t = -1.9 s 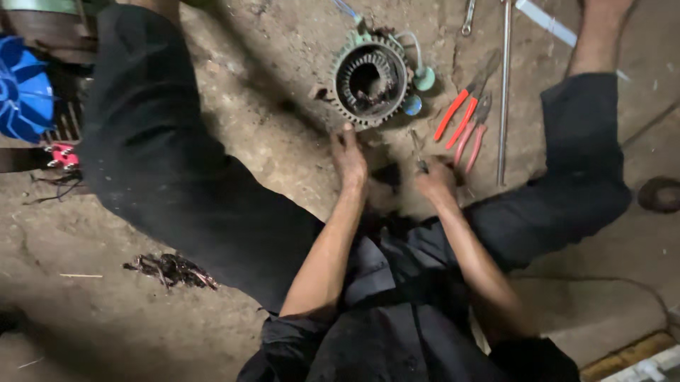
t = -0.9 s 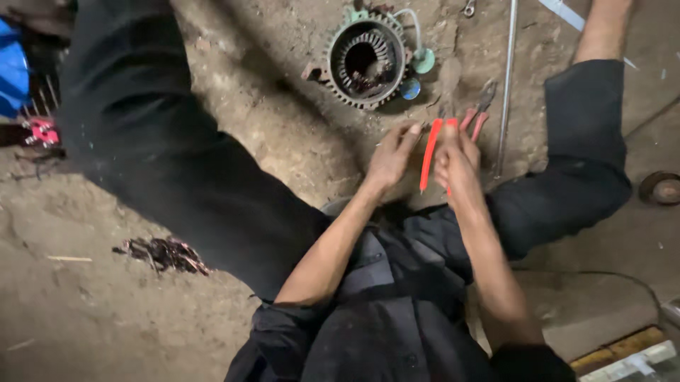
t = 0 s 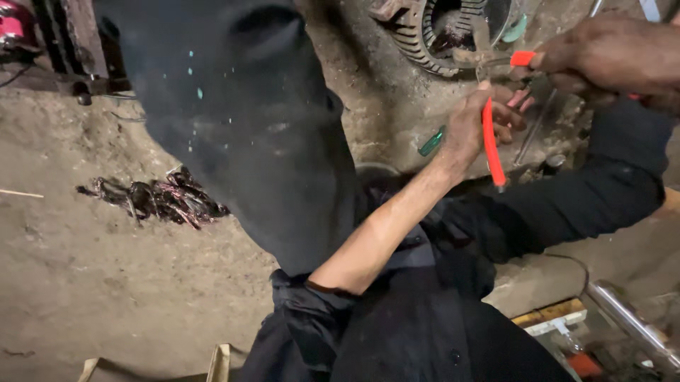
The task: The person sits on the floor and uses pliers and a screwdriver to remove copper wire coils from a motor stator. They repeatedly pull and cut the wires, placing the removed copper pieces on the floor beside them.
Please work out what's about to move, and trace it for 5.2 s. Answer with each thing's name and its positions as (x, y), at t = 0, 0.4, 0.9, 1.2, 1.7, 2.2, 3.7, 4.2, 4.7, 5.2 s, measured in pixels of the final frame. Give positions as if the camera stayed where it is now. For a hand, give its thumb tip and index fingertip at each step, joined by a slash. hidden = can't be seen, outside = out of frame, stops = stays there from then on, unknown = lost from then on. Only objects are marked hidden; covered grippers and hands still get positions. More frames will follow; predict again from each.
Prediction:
orange-handled pliers: (497, 90) (485, 87) (488, 81) (509, 66) (503, 34) (514, 24) (499, 44) (513, 55) (518, 5) (491, 8)
left hand: (481, 84)/(507, 103) (481, 82)/(507, 91) (497, 68)/(499, 101) (512, 50)/(532, 63) (513, 44)/(511, 91) (511, 38)/(508, 73) (443, 82)/(445, 114) (452, 80)/(469, 107) (507, 35)/(519, 77) (518, 47)/(504, 77)
right hand: (555, 79)/(567, 86) (505, 75)/(512, 90) (488, 82)/(478, 101) (524, 111)/(509, 133) (500, 98)/(482, 110) (478, 112)/(467, 128) (482, 98)/(474, 105) (484, 101)/(466, 107) (478, 100)/(470, 120) (456, 129)/(457, 142)

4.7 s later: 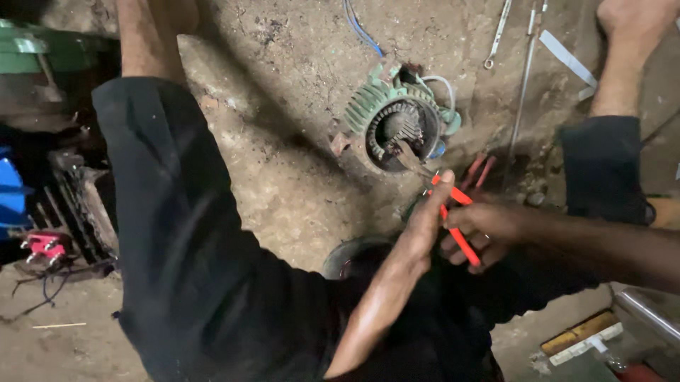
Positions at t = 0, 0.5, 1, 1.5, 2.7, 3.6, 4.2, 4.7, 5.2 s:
orange-handled pliers: (438, 191) (419, 171) (420, 172) (418, 184) (412, 174) (428, 153) (420, 159) (413, 156) (421, 163)
left hand: (444, 178)/(468, 196) (457, 185)/(455, 202) (453, 190)/(451, 203) (435, 179)/(447, 193) (431, 182)/(440, 203) (413, 164)/(445, 171) (436, 171)/(452, 178) (445, 184)/(435, 185) (448, 199)/(445, 204)
right hand: (440, 216)/(441, 225) (431, 235)/(436, 245) (429, 232)/(437, 239) (432, 220)/(431, 216) (418, 215)/(417, 226) (431, 177)/(437, 198) (432, 218)/(435, 232) (421, 223)/(419, 227) (426, 231)/(424, 233)

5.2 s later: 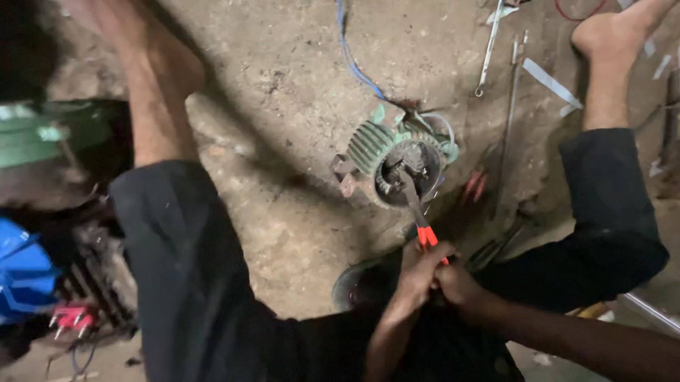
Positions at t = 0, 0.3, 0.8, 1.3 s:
orange-handled pliers: (423, 227) (473, 269) outside outside
left hand: (449, 245)/(446, 248) (421, 225)/(411, 222) (415, 198)/(406, 185) (386, 153)/(376, 137)
right hand: (428, 269)/(426, 271) (424, 241)/(420, 248) (437, 195)/(467, 164) (399, 156)/(398, 144)

